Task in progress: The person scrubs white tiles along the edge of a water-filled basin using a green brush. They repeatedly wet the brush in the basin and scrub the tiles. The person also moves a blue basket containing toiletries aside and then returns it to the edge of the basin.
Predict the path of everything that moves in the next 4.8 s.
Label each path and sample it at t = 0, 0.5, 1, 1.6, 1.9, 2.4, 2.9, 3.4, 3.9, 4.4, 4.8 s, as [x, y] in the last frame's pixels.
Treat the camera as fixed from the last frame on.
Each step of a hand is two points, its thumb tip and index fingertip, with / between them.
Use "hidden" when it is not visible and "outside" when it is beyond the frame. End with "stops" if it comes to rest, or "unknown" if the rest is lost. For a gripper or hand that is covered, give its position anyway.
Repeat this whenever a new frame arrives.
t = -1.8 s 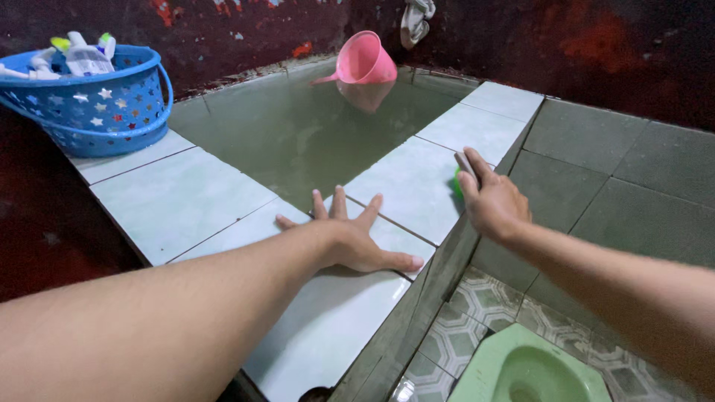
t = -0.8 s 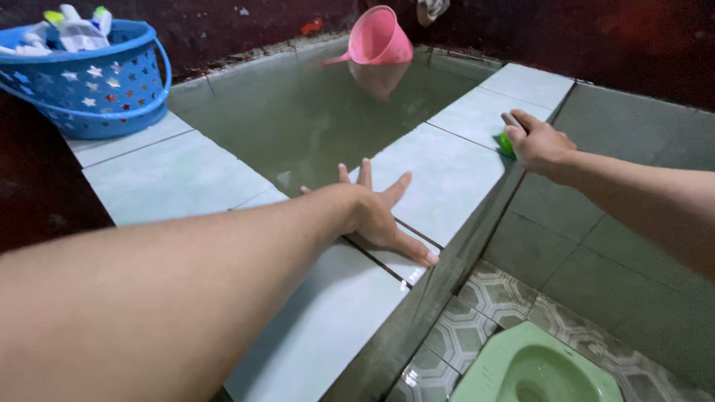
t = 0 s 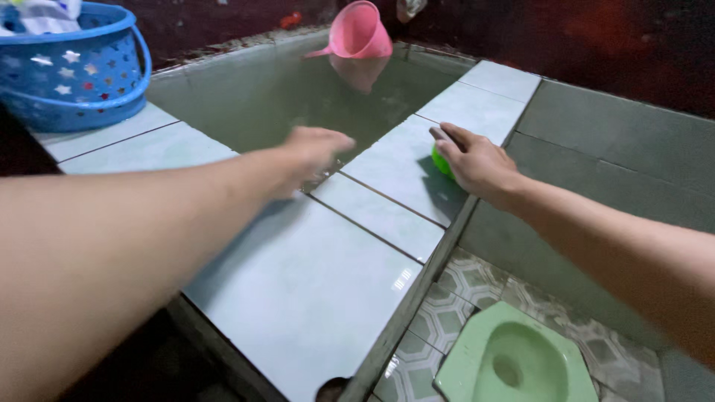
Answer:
green scrub brush: [444, 154] [503, 185] [534, 223] [535, 211] [523, 218] [422, 210] [364, 230] [299, 277] [252, 313] [231, 232] [275, 218]
blue star-patterned basket of toiletries: [67, 69] [67, 69] [67, 69] [67, 69] [67, 69] [67, 69] [67, 69] [67, 69] [67, 69] [67, 69] outside
left hand: [346, 146]/[343, 146] [347, 124]/[367, 132] [359, 100]/[370, 118] [334, 110]/[344, 128] [317, 116]/[330, 134] [316, 124]/[324, 148] [354, 250]/[358, 221] [289, 313]/[312, 237] [244, 319]/[266, 261] [153, 187]/[141, 189] [1, 48]/[28, 78]
right hand: [437, 143]/[444, 125] [511, 172]/[533, 155] [542, 211]/[568, 194] [544, 201]/[568, 182] [535, 208]/[557, 189] [429, 203]/[463, 178] [376, 248]/[407, 194] [320, 289]/[347, 237] [286, 320]/[310, 261] [253, 229]/[294, 217] [305, 200]/[320, 212]

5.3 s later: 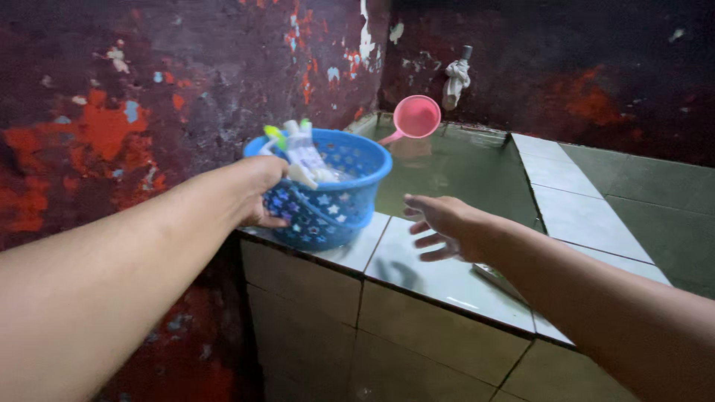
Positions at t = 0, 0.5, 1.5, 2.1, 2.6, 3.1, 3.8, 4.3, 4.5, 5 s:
green scrub brush: [495, 279] [505, 278] [526, 276] [505, 245] [349, 173] [361, 192] [396, 199] [369, 211] [433, 210] [436, 219]
blue star-patterned basket of toiletries: [321, 190] [343, 202] [363, 215] [362, 215] [348, 218] [347, 217] [359, 216] stops
left hand: [298, 173]/[301, 181] [286, 172]/[302, 186] [303, 206]/[319, 208] [306, 203]/[317, 210] [308, 192]/[322, 203] [316, 199]/[327, 204] [310, 199]/[324, 206] [313, 201]/[327, 213] [312, 200]/[328, 214] [295, 197]/[304, 211]
right hand: [411, 200]/[410, 215] [407, 218]/[403, 222] [507, 263]/[538, 246] [505, 216]/[492, 231] [350, 182]/[351, 115] [364, 226]/[346, 152] [400, 223]/[411, 167] [380, 229]/[393, 173] [431, 218]/[449, 167] [430, 227]/[444, 177]

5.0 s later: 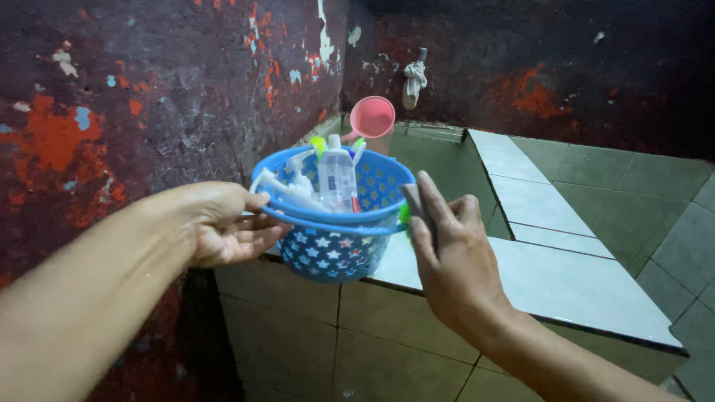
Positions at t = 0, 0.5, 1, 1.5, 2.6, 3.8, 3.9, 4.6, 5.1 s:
green scrub brush: [412, 208] [417, 206] [375, 220] [383, 207] [337, 233] [398, 213] [440, 202] [402, 176] [423, 175]
blue star-patterned basket of toiletries: [334, 216] [331, 216] [327, 210] [317, 214] [319, 206] [352, 206] [352, 207] [337, 207] [346, 209]
left hand: [266, 198]/[277, 212] [253, 185]/[267, 202] [321, 226]/[334, 214] [262, 220]/[277, 224] [271, 220]/[283, 222] [326, 227]/[348, 223] [324, 233]/[347, 226] [297, 192]/[307, 198] [301, 198]/[314, 204]
right hand: [407, 216]/[416, 167] [421, 212]/[436, 168] [381, 237]/[395, 181] [393, 219]/[394, 168] [356, 265]/[347, 208] [404, 224]/[394, 181] [438, 196]/[440, 169] [396, 170]/[397, 136] [421, 177]/[425, 142]

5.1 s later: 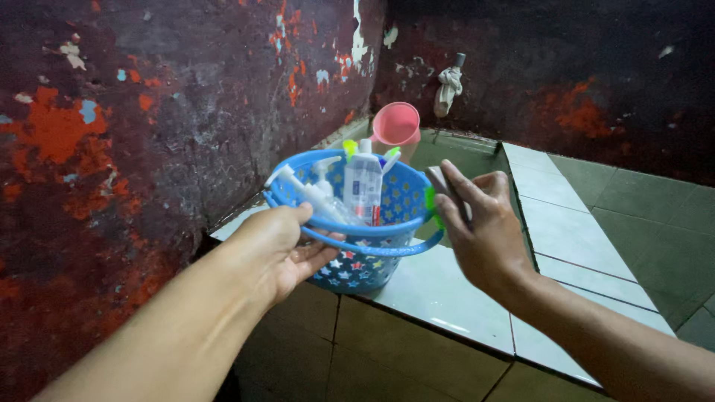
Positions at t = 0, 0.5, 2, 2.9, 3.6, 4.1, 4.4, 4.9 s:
green scrub brush: [439, 198] [266, 183] [437, 195] [437, 193] [411, 237] [350, 196] [415, 143] [428, 145]
blue star-patterned basket of toiletries: [353, 223] [365, 218] [350, 222] [349, 219] [339, 221] [352, 227] [347, 221] [367, 229]
left hand: [307, 208]/[321, 214] [303, 211]/[322, 209] [298, 203]/[315, 215] [295, 201]/[312, 211] [268, 214]/[292, 213] [301, 218]/[312, 217] [299, 205]/[268, 197] [326, 174]/[314, 172]
right hand: [437, 199]/[446, 162] [264, 192]/[270, 164] [434, 186]/[428, 166] [438, 175]/[437, 153] [406, 249]/[405, 200] [340, 192]/[341, 152] [415, 128]/[416, 103] [432, 122]/[422, 105]

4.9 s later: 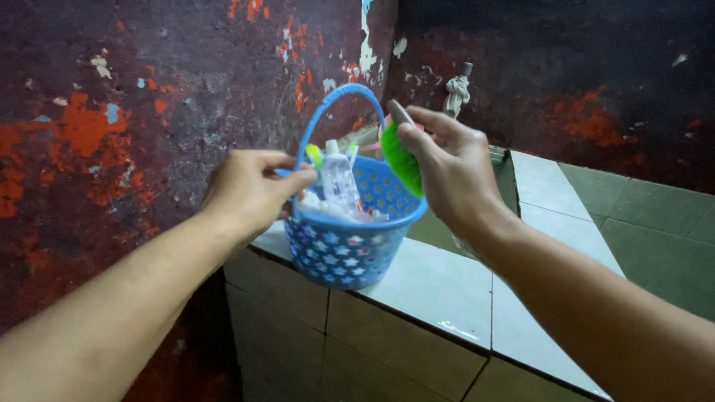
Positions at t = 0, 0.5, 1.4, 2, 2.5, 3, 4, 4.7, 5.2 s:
green scrub brush: [403, 150] [433, 191] [392, 164] [403, 184] [401, 201] [383, 107] [360, 85] [436, 120] [419, 108]
blue star-patterned basket of toiletries: [351, 227] [369, 235] [353, 231] [354, 233] [355, 233] [365, 230] [362, 236] [361, 233] [357, 239]
left hand: [313, 174]/[304, 173] [399, 146]/[400, 162] [381, 124]/[384, 138] [387, 124]/[389, 139] [382, 122]/[388, 136] [378, 124]/[404, 150] [353, 115]/[362, 132] [333, 110]/[347, 132] [349, 105]/[352, 124]
right hand: [404, 128]/[399, 114] [450, 175]/[429, 156] [397, 183]/[415, 137] [404, 207]/[418, 154] [404, 214]/[419, 161] [390, 110]/[396, 76] [358, 82]/[355, 62] [429, 94]/[422, 85] [414, 87]/[410, 77]

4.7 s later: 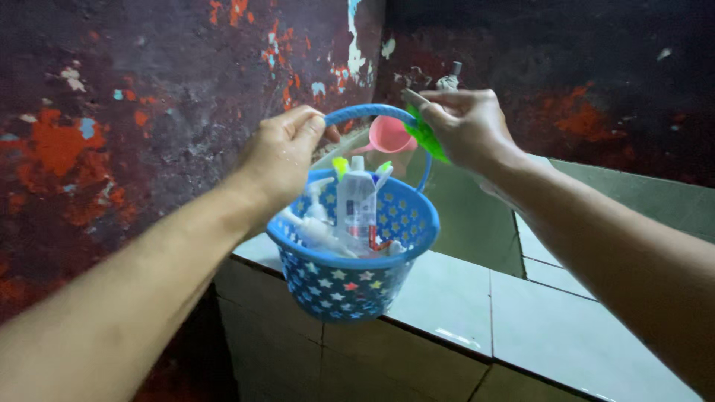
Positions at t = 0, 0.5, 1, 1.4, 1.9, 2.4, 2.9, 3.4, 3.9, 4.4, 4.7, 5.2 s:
green scrub brush: [425, 128] [407, 117] [408, 124] [398, 114] [421, 147] [428, 157] [425, 155] [423, 169] [450, 229] [437, 232] [367, 238] [355, 210]
blue star-patterned basket of toiletries: [352, 247] [348, 253] [348, 251] [342, 249] [332, 254] [333, 256] [335, 257] [340, 259] [346, 262] [348, 253] [349, 243] [332, 249]
left hand: [319, 121]/[334, 143] [335, 115]/[339, 134] [333, 112]/[337, 130] [331, 105]/[323, 136] [329, 97]/[307, 137] [327, 99]/[319, 134] [328, 97]/[320, 130] [325, 99]/[317, 131] [315, 109]/[317, 137] [318, 107]/[318, 129] [314, 129]/[314, 135] [307, 133]/[318, 138]
right hand: [417, 102]/[409, 92] [401, 95]/[397, 85] [407, 102]/[406, 89] [404, 109]/[405, 88] [429, 128]/[418, 120] [438, 151]/[445, 126] [434, 152]/[441, 125] [427, 168]/[430, 140] [457, 218]/[451, 195] [443, 232]/[459, 197] [364, 260]/[367, 212] [357, 219]/[359, 169]

